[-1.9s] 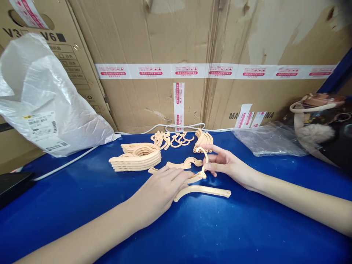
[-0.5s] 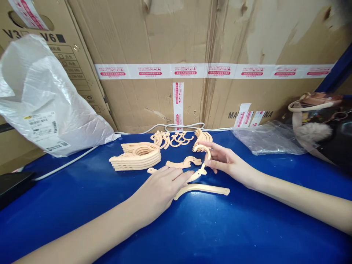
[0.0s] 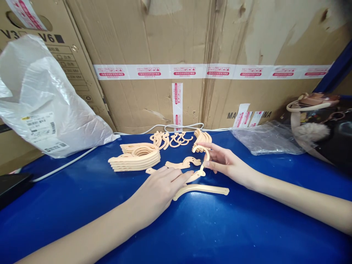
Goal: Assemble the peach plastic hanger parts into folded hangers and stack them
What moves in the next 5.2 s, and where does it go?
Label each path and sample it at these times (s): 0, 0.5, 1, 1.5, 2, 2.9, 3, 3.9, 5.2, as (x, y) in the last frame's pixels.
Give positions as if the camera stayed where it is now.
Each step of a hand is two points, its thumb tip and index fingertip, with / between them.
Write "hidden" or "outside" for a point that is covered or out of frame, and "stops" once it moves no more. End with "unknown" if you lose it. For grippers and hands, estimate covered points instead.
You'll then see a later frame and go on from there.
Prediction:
peach plastic hanger hook: (207, 153) (208, 153) (208, 154) (206, 157) (193, 153) (180, 149) (180, 149) (184, 154) (186, 159)
long curved peach hanger arm: (190, 178) (190, 178) (190, 179) (168, 184) (172, 178) (161, 194) (161, 194) (163, 199) (162, 199)
long curved peach hanger arm: (201, 188) (201, 188) (201, 188) (201, 188) (197, 189) (203, 178) (203, 179) (201, 186) (200, 187)
left hand: (180, 182)/(196, 175) (180, 180)/(196, 176) (175, 181)/(195, 174) (189, 181)/(188, 184) (187, 175)/(183, 183) (183, 166)/(187, 173) (182, 166)/(186, 170) (189, 174)/(191, 181) (186, 178)/(191, 188)
right hand: (202, 163)/(195, 146) (202, 162)/(196, 143) (202, 163)/(196, 144) (200, 171)/(197, 152) (194, 191)/(192, 177) (199, 184)/(194, 182) (198, 184)/(192, 182) (199, 190)/(190, 183) (199, 192)/(189, 181)

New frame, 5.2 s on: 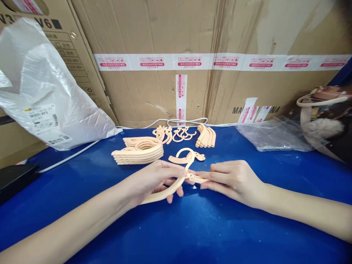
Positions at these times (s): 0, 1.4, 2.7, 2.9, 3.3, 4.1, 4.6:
peach plastic hanger hook: (191, 153) (198, 156) (209, 159) (208, 161) (208, 160) (210, 152) (211, 152)
long curved peach hanger arm: (166, 193) (156, 181) (213, 176) stops
long curved peach hanger arm: (206, 181) (206, 158) (208, 152) (208, 156) (209, 156) (213, 146) (213, 144)
small peach hanger end clip: (185, 160) (185, 160) (188, 162) (187, 164) (182, 166) (186, 169) (188, 174)
left hand: (192, 172)/(197, 182) (193, 183)/(184, 188) (184, 177)/(188, 166) (170, 174)/(186, 165) (166, 166)/(184, 156) (187, 172)/(187, 176) (190, 177)/(188, 182)
right hand: (205, 186)/(193, 175) (206, 176)/(203, 165) (212, 155)/(206, 153) (211, 156)/(206, 154) (205, 180)/(210, 180) (208, 179)/(201, 173) (209, 181)/(199, 171)

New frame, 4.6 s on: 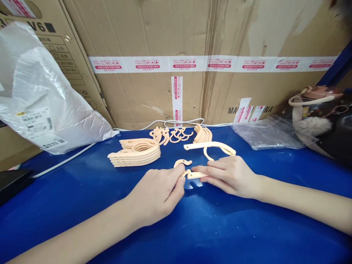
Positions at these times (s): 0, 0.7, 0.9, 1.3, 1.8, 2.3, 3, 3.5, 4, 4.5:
peach plastic hanger hook: (206, 153) (203, 155) (203, 155) (203, 154) (203, 153) (201, 156) (200, 159) (200, 156) (192, 140) (194, 151)
long curved peach hanger arm: (208, 175) (205, 176) (205, 177) (205, 175) (205, 174) (205, 173) (204, 176) (203, 179) (198, 171) (203, 184)
long curved peach hanger arm: (208, 144) (206, 148) (206, 147) (206, 147) (206, 146) (205, 149) (203, 153) (203, 150) (196, 132) (195, 143)
small peach hanger end clip: (183, 175) (183, 177) (182, 177) (180, 175) (181, 175) (183, 176) (182, 180) (173, 179) (164, 179) (155, 178)
left hand: (186, 178)/(184, 182) (189, 182)/(183, 177) (189, 181)/(185, 179) (190, 179)/(181, 184) (190, 178)/(182, 181) (185, 177)/(179, 170) (186, 179)/(176, 182) (190, 185)/(183, 182) (186, 180)/(181, 178) (190, 196)/(178, 196)
right hand: (204, 180)/(194, 171) (203, 181)/(195, 174) (203, 182)/(194, 173) (202, 180)/(195, 172) (202, 179)/(195, 171) (200, 178)/(192, 171) (200, 182)/(191, 177) (201, 184)/(190, 177) (206, 160)/(204, 159) (207, 151)/(201, 154)

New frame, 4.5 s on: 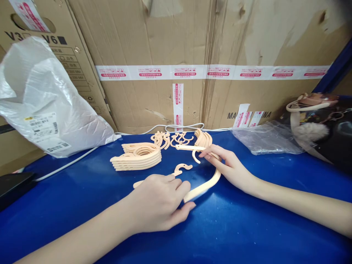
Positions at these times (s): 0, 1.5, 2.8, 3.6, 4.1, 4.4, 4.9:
peach plastic hanger hook: (194, 155) (193, 157) hidden (189, 184) (188, 184) (185, 185) (180, 177)
long curved peach hanger arm: (203, 188) (201, 201) (204, 204) (190, 208) (183, 208) (174, 206) (180, 167)
long curved peach hanger arm: (196, 148) (198, 150) (194, 178) (198, 185) (197, 188) (194, 193) (178, 185)
small peach hanger end clip: (157, 182) (188, 199) hidden (183, 184) (179, 182) (181, 177) (183, 170)
small peach hanger end clip: (180, 166) (180, 166) (180, 166) (188, 157) (214, 149) (217, 151) (206, 172)
left hand: (190, 200)/(179, 200) (191, 192)/(188, 190) (196, 213)/(203, 204) (180, 192)/(188, 201) (187, 189)/(170, 191) (179, 183)/(175, 182) (174, 173)/(174, 174)
right hand: (207, 156)/(201, 159) (203, 161)/(201, 165) (200, 183)/(190, 179) (202, 166)/(196, 167) (216, 147)/(219, 140) (217, 147)/(222, 138) (198, 174)/(199, 172)

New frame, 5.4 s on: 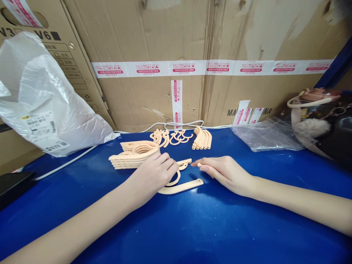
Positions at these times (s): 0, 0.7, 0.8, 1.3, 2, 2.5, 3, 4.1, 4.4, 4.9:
long curved peach hanger arm: (179, 163) (182, 161) (181, 161) (184, 157) (183, 160) (183, 160) (183, 159) (185, 163) (186, 164) (183, 162)
long curved peach hanger arm: (180, 188) (184, 182) (183, 179) (183, 173) (185, 176) (184, 176) (184, 176) (186, 180) (186, 180) (184, 193)
small peach hanger end clip: (201, 166) (200, 160) (199, 164) (203, 163) (202, 169) (204, 168) (205, 167) (207, 177) (209, 179) (209, 189)
left hand: (172, 168)/(174, 169) (187, 186)/(188, 182) (186, 182)/(188, 179) (185, 176)/(189, 167) (186, 179)/(191, 178) (187, 181)/(192, 177) (188, 181)/(191, 179) (188, 184)/(191, 186) (187, 185)/(192, 183) (178, 179)/(183, 184)
right hand: (202, 167)/(197, 173) (202, 164)/(201, 170) (201, 165)/(199, 171) (202, 167)/(199, 172) (199, 173)/(200, 173) (199, 173)/(201, 172) (198, 172)/(204, 172) (201, 178)/(202, 175) (202, 180)/(202, 177) (209, 194)/(205, 192)

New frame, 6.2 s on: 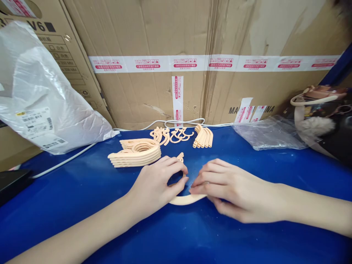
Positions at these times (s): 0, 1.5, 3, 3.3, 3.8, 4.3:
peach plastic hanger hook: hidden (191, 185) (185, 164) (182, 167) (130, 139) (135, 142)
long curved peach hanger arm: (178, 158) (204, 177) (197, 152) (196, 151) (136, 131) (139, 136)
long curved peach hanger arm: (187, 199) (200, 203) (193, 179) (191, 181) (134, 144) (138, 150)
small peach hanger end clip: hidden (183, 190) (180, 172) (177, 173) hidden hidden
left hand: (186, 178)/(188, 177) (190, 209)/(198, 169) (191, 187)/(191, 154) (182, 179)/(189, 149) (132, 141)/(133, 130) (134, 151)/(137, 134)
right hand: (210, 198)/(190, 196) (210, 173)/(202, 175) (204, 159)/(207, 168) (210, 147)/(210, 172) unknown

